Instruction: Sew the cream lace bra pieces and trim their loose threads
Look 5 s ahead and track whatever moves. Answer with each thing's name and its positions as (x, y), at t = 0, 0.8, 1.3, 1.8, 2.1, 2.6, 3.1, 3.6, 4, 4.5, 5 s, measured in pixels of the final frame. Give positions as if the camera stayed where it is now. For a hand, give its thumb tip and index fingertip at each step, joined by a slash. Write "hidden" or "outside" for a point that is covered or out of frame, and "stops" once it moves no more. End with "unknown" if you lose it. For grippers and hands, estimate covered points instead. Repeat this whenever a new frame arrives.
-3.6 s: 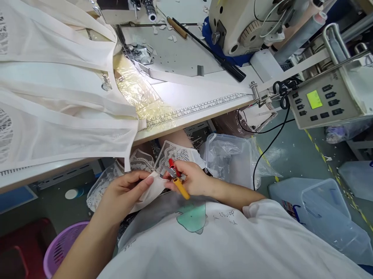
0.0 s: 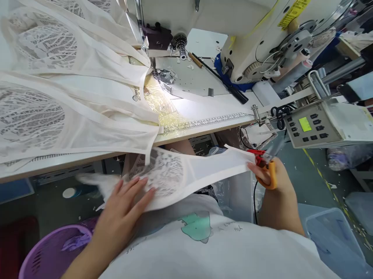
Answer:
red and yellow scissors: (267, 162) (147, 116) (195, 172) (193, 203) (197, 196) (175, 178) (176, 173) (176, 174) (180, 175) (179, 179) (194, 172)
cream lace bra: (166, 178) (181, 158) stops
cream lace bra: (52, 124) (42, 124) (51, 170) (129, 215) (133, 215) (127, 221) (133, 216) (157, 201) (155, 200) (153, 201) (156, 192)
right hand: (244, 164)/(251, 167) (155, 127)/(160, 124) (171, 192)/(183, 182) (181, 216)/(187, 209) (186, 218)/(190, 199) (177, 202)/(188, 179) (171, 197)/(184, 178) (167, 192)/(174, 181) (169, 185)/(178, 181) (173, 185)/(185, 179) (179, 178)/(190, 172)

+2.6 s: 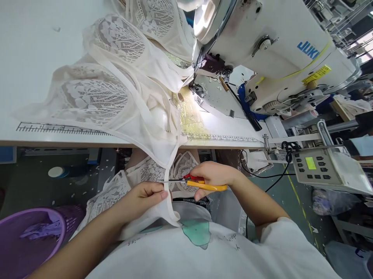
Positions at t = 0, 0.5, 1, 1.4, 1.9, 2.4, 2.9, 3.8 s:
red and yellow scissors: (190, 181) (193, 177) (193, 178) (196, 179) (195, 183) (209, 179) (195, 185) (201, 175)
cream lace bra: (137, 213) (144, 209) (168, 199) (167, 197) (166, 198) (169, 190) (161, 193) (160, 201)
left hand: (170, 194)/(162, 207) (173, 194)/(173, 204) (182, 184)/(190, 186) (183, 181)/(181, 184) (187, 182)/(181, 182) (179, 176)/(176, 179) (196, 188)/(194, 190) (186, 180)/(176, 188)
right hand: (191, 205)/(201, 186) (188, 198)/(199, 183) (184, 192)/(189, 184) (188, 186)/(194, 185) (189, 187)/(200, 184) (197, 182)/(204, 179) (195, 194)/(201, 186) (189, 199)/(192, 184)

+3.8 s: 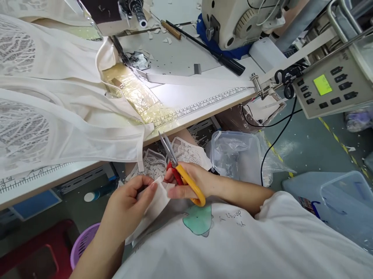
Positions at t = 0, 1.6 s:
red and yellow scissors: (177, 168) (188, 182)
cream lace bra: (152, 205) (144, 208)
left hand: (158, 183)/(154, 193) (153, 182)/(146, 176)
right hand: (166, 202)/(169, 183) (188, 209)/(199, 188)

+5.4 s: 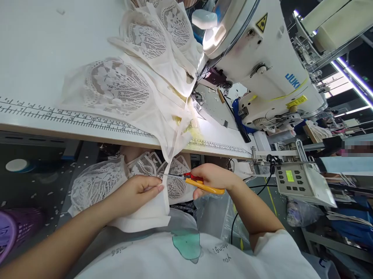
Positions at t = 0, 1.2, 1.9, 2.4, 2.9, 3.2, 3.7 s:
red and yellow scissors: (190, 179) (196, 188) (177, 178) (195, 189) (188, 192) (192, 190) (194, 188)
cream lace bra: (125, 198) (156, 189) (164, 183) (164, 191) (160, 185) (166, 191) (166, 195)
left hand: (163, 187)/(155, 200) (160, 180)/(149, 178) (171, 200)/(178, 201) (164, 183)/(159, 180) (178, 196)/(182, 191) (181, 187)/(176, 191) (188, 190)/(175, 196)
right hand: (188, 202)/(201, 185) (181, 193)/(186, 188) (175, 193)/(183, 185) (185, 195)/(187, 190) (183, 200)/(186, 193) (181, 200)/(183, 185) (184, 211)/(188, 199)

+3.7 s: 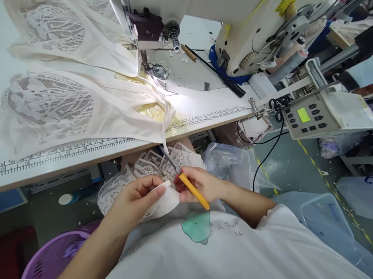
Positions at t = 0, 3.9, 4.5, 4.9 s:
red and yellow scissors: (184, 177) (186, 210) (192, 172) (179, 169)
cream lace bra: (149, 200) (156, 165) stops
cream lace bra: (73, 110) (129, 209) (137, 206) (143, 204)
left hand: (170, 187)/(163, 195) (97, 208)/(112, 194) unknown
right hand: (175, 207)/(183, 189) (184, 216)/(184, 210) (191, 198)/(202, 176) (181, 191)/(195, 169)

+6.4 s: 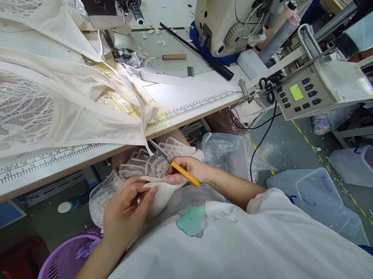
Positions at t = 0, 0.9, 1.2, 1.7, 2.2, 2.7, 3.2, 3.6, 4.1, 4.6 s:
red and yellow scissors: (177, 165) (176, 178) (185, 178) (185, 181) (186, 179) (184, 176) (179, 177) (180, 180) (176, 180) (176, 179)
cream lace bra: (143, 198) (138, 201) (135, 203) (130, 208) (125, 211) (124, 213) (119, 217) (130, 210) (138, 202) (136, 202)
left hand: (152, 188)/(152, 193) (147, 185)/(145, 187) (144, 186)/(145, 189) (147, 189)/(144, 182) (147, 192)/(144, 197) (146, 197)/(150, 200) (142, 195)/(137, 212) (136, 191)/(137, 195) (166, 190)/(168, 195) (159, 184)/(158, 188)
right hand: (166, 186)/(172, 175) (171, 198)/(180, 180) (169, 190)/(183, 180) (170, 194)/(183, 184) (170, 189)/(179, 183) (171, 187)/(178, 182) (165, 197)/(175, 184) (163, 195)/(176, 185) (163, 204)/(177, 184) (172, 208)/(182, 187)

